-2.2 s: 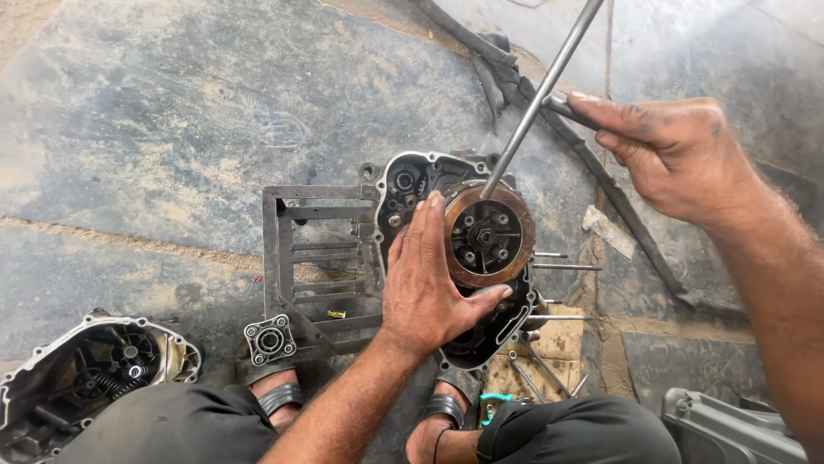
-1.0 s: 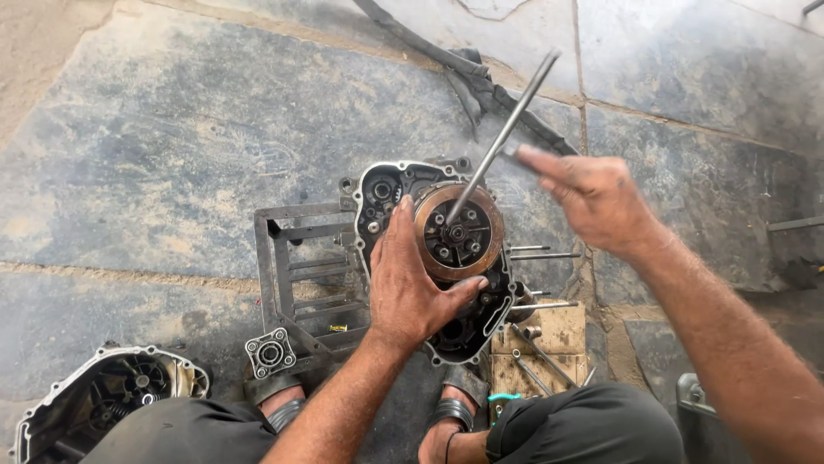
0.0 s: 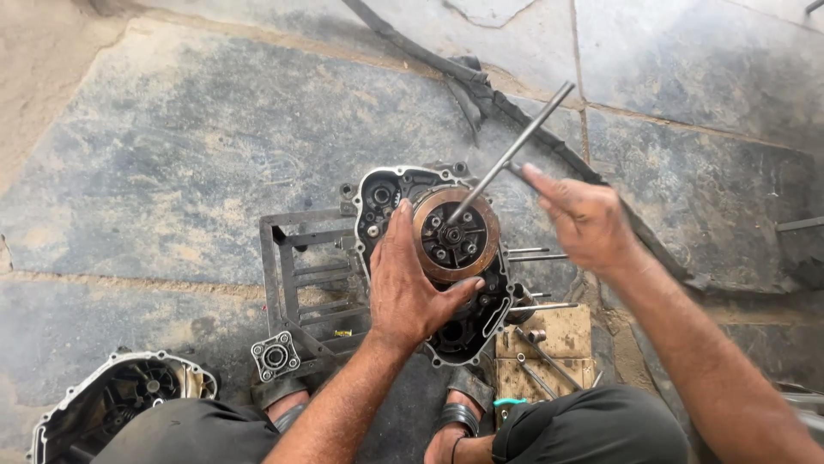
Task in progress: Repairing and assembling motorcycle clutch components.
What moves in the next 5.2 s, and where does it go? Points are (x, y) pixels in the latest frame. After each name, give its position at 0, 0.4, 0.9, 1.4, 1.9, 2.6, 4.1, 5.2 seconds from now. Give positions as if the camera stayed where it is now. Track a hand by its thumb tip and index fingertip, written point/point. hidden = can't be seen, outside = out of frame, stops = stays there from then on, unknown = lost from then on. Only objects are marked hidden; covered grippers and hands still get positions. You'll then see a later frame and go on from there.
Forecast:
steel T-handle socket wrench: (530, 178) (613, 220) (606, 290) (576, 293) (553, 295) (546, 299) (518, 296) (542, 293)
left hand: (479, 288)/(407, 206) (479, 280)/(424, 205) (440, 240)/(437, 214) (431, 235)/(425, 215) (465, 278)/(419, 170) (469, 278)/(431, 181) (459, 276)/(443, 216) (456, 275)/(439, 216)
right hand: (564, 176)/(560, 146) (614, 212)/(620, 177) (602, 289)/(602, 259) (570, 302)/(566, 270) (557, 300)/(559, 257) (538, 299)/(557, 258) (538, 305)/(553, 264) (532, 300)/(542, 260)

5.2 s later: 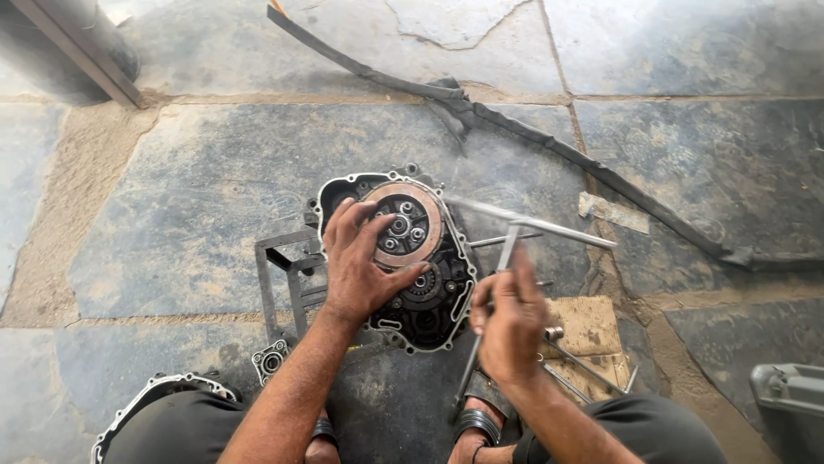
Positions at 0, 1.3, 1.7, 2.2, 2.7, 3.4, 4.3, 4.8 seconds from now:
steel T-handle socket wrench: (501, 271) (497, 274) (477, 275) (453, 282) (620, 237) (686, 215) (720, 247) (718, 248)
left hand: (424, 270)/(392, 219) (424, 271)/(392, 218) (426, 271)/(393, 220) (427, 271)/(395, 219) (398, 246)/(341, 192) (367, 224)/(349, 200) (361, 219)/(319, 196) (362, 209)/(303, 176)
right hand: (492, 279)/(494, 239) (499, 275)/(505, 236) (484, 281)/(485, 243) (472, 284)/(475, 247) (634, 233)/(617, 209) (664, 222)/(678, 194) (699, 247)/(707, 225) (698, 250)/(705, 229)

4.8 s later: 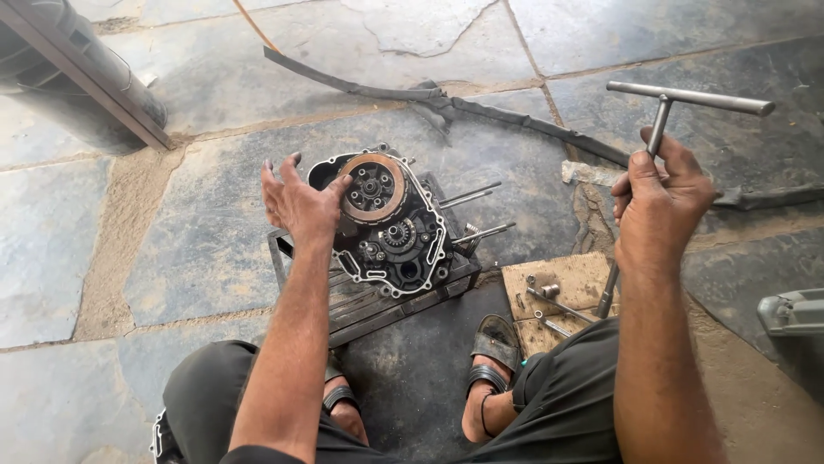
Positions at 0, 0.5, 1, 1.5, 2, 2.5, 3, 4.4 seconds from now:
steel T-handle socket wrench: (653, 148) (649, 146) (655, 148) (659, 149) (678, 144) (628, 158) (609, 155) (591, 152)
left hand: (349, 182)/(295, 159) (349, 181)/(294, 154) (344, 189)/(288, 166) (342, 175)/(280, 155) (327, 195)/(292, 186) (397, 226)/(362, 150) (387, 223)/(348, 142) (397, 205)/(329, 158)
right hand: (635, 153)/(639, 134) (631, 154)/(635, 135) (636, 155)/(640, 133) (640, 153)/(643, 132) (659, 150)/(656, 134) (616, 165)/(614, 149) (595, 163)/(596, 144) (578, 161)/(577, 142)

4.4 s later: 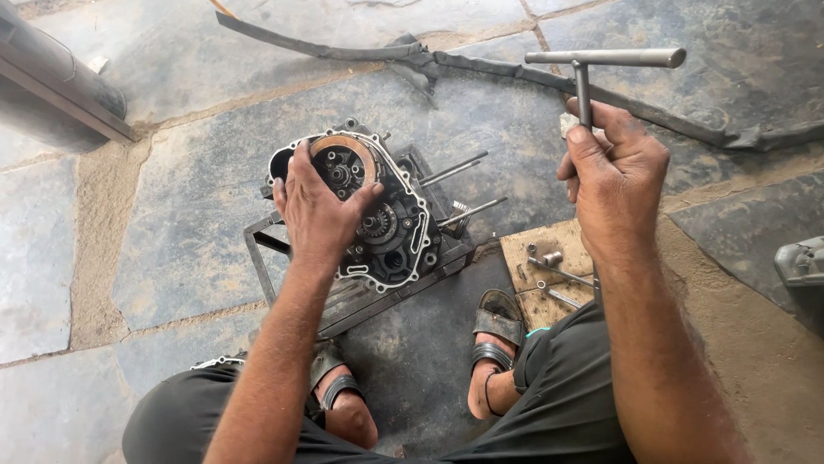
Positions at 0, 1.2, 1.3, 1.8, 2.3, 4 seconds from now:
steel T-handle socket wrench: (586, 116) (584, 86) (585, 81) (814, 106) hidden hidden
left hand: (379, 189)/(299, 144) (397, 180)/(324, 122) (394, 183)/(327, 118) (348, 218)/(308, 129) (268, 282)/(247, 227) (358, 353)/(339, 329)
right hand: (571, 129)/(569, 106) (568, 98)/(569, 75) (569, 99)/(571, 74) (813, 96)/(820, 66) (587, 321)/(583, 311) (603, 219)/(598, 201)

